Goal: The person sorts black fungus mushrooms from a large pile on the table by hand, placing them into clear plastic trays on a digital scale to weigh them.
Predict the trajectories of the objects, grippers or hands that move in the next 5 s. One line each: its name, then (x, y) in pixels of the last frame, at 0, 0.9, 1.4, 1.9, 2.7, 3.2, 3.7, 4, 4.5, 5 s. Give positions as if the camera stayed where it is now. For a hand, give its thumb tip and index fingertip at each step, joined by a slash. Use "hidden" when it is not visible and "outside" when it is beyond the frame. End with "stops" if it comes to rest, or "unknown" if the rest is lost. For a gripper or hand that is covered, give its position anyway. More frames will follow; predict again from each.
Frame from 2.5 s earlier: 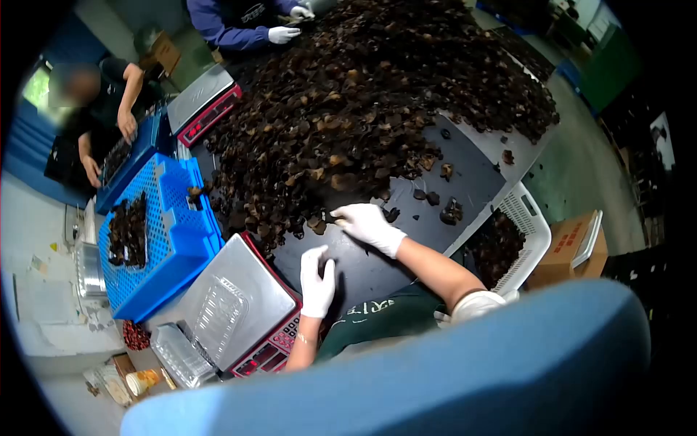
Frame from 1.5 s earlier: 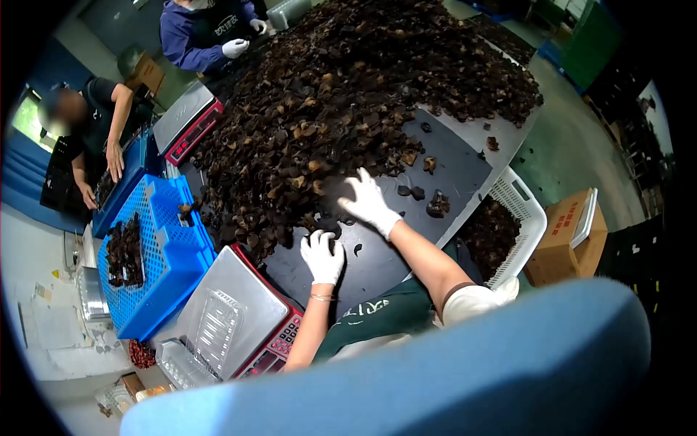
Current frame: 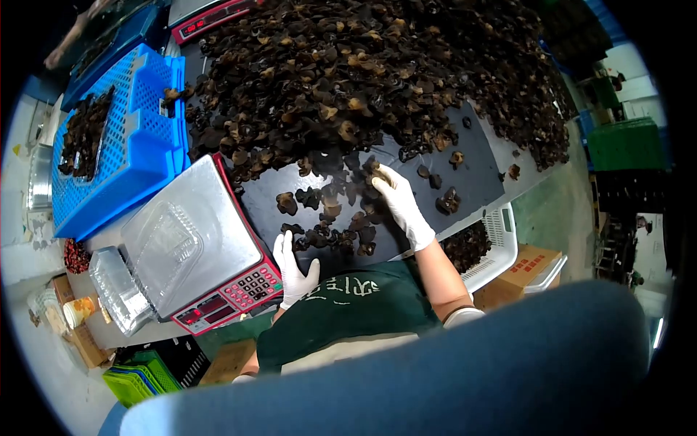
handful of black fungus: (330, 233) (330, 233) (336, 235) (335, 235) (341, 233) (345, 228) (334, 225) (334, 225) (345, 228) (322, 229)
left hand: (314, 262)/(288, 231) (326, 180)/(324, 168) (336, 257)/(337, 253) (315, 252)/(298, 205) (318, 183)/(301, 156) (325, 231)/(327, 222) (311, 191)/(312, 185) (405, 256)/(413, 228) (334, 237)/(328, 208) (322, 242)/(317, 208)
right hand: (373, 180)/(367, 167) (446, 242)/(449, 247) (352, 252)/(347, 231) (353, 261)/(351, 213) (431, 229)/(431, 226) (353, 182)/(351, 167) (424, 200)/(421, 188) (466, 211)/(463, 203) (354, 261)/(355, 209) (333, 239)/(315, 200)

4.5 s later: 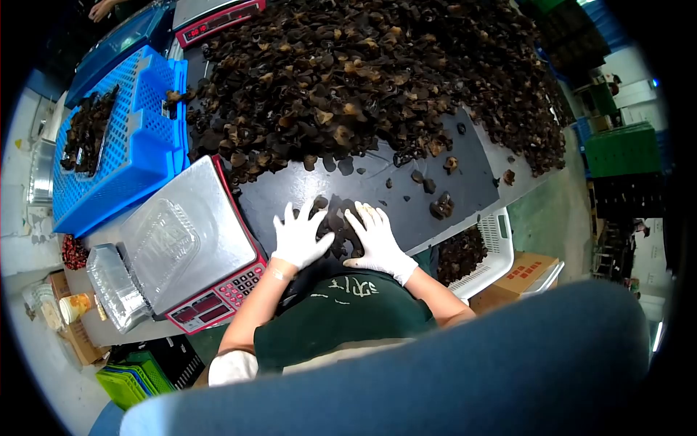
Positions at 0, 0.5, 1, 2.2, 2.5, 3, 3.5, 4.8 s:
handful of black fungus: (339, 229) (316, 230) (155, 262) (179, 241) (179, 241) (179, 241) (179, 241) (165, 247)
left hand: (329, 239)/(323, 211) (316, 244)/(312, 210) (169, 271)/(143, 244) (278, 260)/(283, 234) (364, 265)/(377, 223) (368, 232)/(367, 229) (347, 181)/(346, 172) (186, 268)/(143, 251)
right hand: (348, 263)/(349, 211) (327, 241)/(310, 202) (173, 258)/(140, 240) (333, 223)/(329, 213) (395, 225)/(394, 216) (433, 196)/(441, 191) (415, 169)/(421, 163) (180, 250)/(162, 244)

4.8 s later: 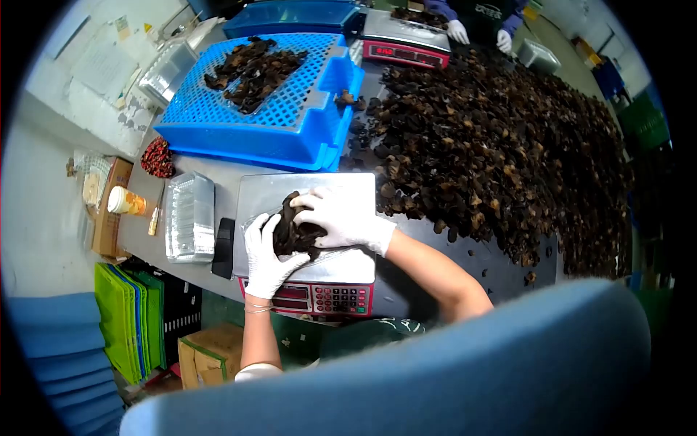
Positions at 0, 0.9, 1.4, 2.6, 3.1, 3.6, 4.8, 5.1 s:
clear plastic tray: (302, 227) (302, 227) (302, 227) (308, 235) (296, 130) (279, 88) stops
clear plastic tray: (190, 218) (190, 218) (190, 218) (190, 218) (190, 218) (190, 218) (191, 208) (205, 210)
handful of black fungus: (297, 227) (298, 224) (321, 233) (307, 234) (293, 128) (278, 86) stops
left hand: (309, 257)/(276, 217) (276, 223)/(259, 190) (330, 256)/(319, 209) (255, 251)/(255, 241) (247, 161)/(245, 154) (249, 119)/(241, 118) (183, 217)/(181, 217) (212, 232)/(210, 227)
right hand: (315, 239)/(302, 224) (336, 209)/(329, 197) (360, 224)/(352, 210) (367, 236)/(365, 215) (351, 105)/(351, 97) (358, 144)/(352, 134) (479, 240)/(489, 228) (435, 285)/(441, 266)

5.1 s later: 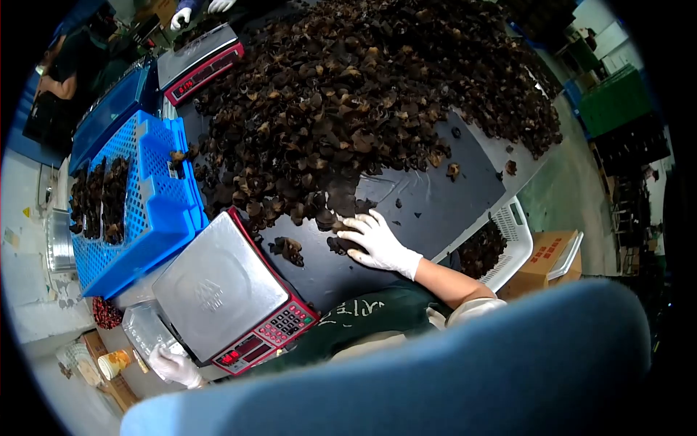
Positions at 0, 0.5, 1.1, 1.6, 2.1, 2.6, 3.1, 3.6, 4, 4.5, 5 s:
clear plastic tray: (150, 332) (207, 300) stops
handful of black fungus: hidden hidden hidden (356, 232) (356, 232) (356, 232) (343, 229) (368, 218) (366, 228) (227, 281) (225, 295)
brown fungus piece: (286, 250) (286, 250) (286, 250) (341, 267) (341, 270) (342, 271) (338, 253) (319, 266) (195, 302) (199, 312) (209, 313)
left hand: (160, 348)/(157, 345) (281, 305)/(267, 291) (317, 267)/(313, 253) (327, 253)/(320, 237) (334, 284)/(321, 254) (349, 286)/(324, 250) (347, 262)/(324, 212) (330, 258)/(325, 250) (200, 301)/(194, 294) (205, 298)/(196, 292) (191, 310)/(187, 298)
right hand: (352, 254)/(343, 235) (345, 231)/(341, 212) (356, 257)/(349, 244) (397, 216)/(397, 210) (366, 278)/(356, 260) (432, 255)/(431, 235) (349, 240)/(332, 208) (369, 201)/(360, 196) (361, 203)/(335, 214) (226, 293)/(215, 284) (267, 256)/(256, 247)

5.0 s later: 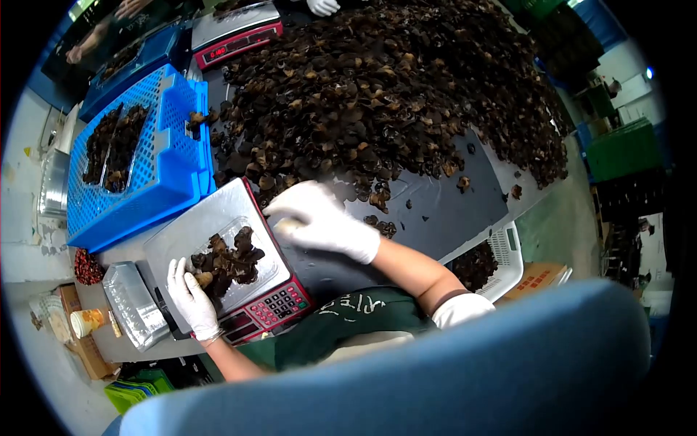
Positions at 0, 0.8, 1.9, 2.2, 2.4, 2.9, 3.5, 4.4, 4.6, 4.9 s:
handful of black fungus: (230, 262) (230, 262) (230, 262) (206, 279) (204, 273) (220, 267) (225, 268) (215, 275) stops
left hand: (185, 274)/(182, 260) (346, 259)/(344, 244) (277, 274)/(278, 264) (178, 300)/(171, 283) (182, 298)/(171, 282) (154, 316)/(145, 301) (220, 297)/(177, 272) (170, 319)/(160, 302) (172, 323)/(162, 306) (179, 316)/(171, 306)
right hand: (283, 227)/(272, 215) (348, 199)/(348, 192) (307, 220)/(301, 211) (210, 295)/(197, 290) (209, 299)/(189, 289) (228, 256)/(216, 247) (239, 283)/(211, 264) (224, 271)/(199, 265) (214, 295)/(188, 284) (221, 261)/(203, 252)

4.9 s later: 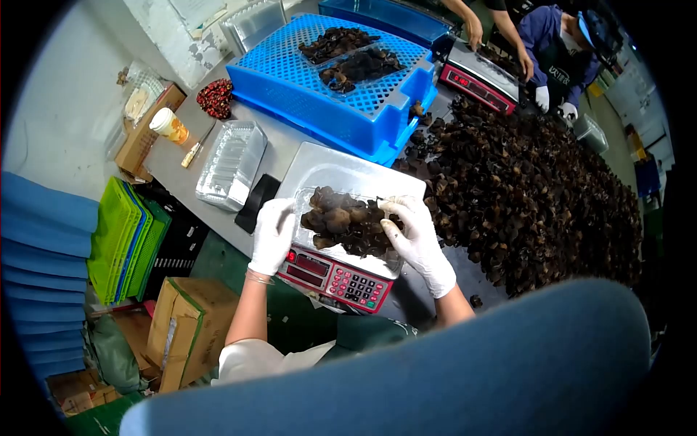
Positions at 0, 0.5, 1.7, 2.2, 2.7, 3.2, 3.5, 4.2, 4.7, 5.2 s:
left hand: (291, 217)/(294, 204) (329, 227)/(325, 211) (320, 215)/(317, 197) (360, 217)/(363, 201) (373, 235)/(378, 222) (321, 207)/(328, 198) (316, 223)/(325, 217) (263, 205)/(269, 194) (294, 220)/(294, 204) (294, 220)/(295, 203)
right hand: (386, 224)/(383, 205) (363, 228)/(361, 206) (423, 247)/(423, 223) (500, 382)/(509, 375) (440, 319)/(446, 310) (471, 297)/(475, 289) (410, 246)/(410, 227) (440, 228)/(438, 213) (430, 253)/(436, 238) (439, 275)/(441, 272)

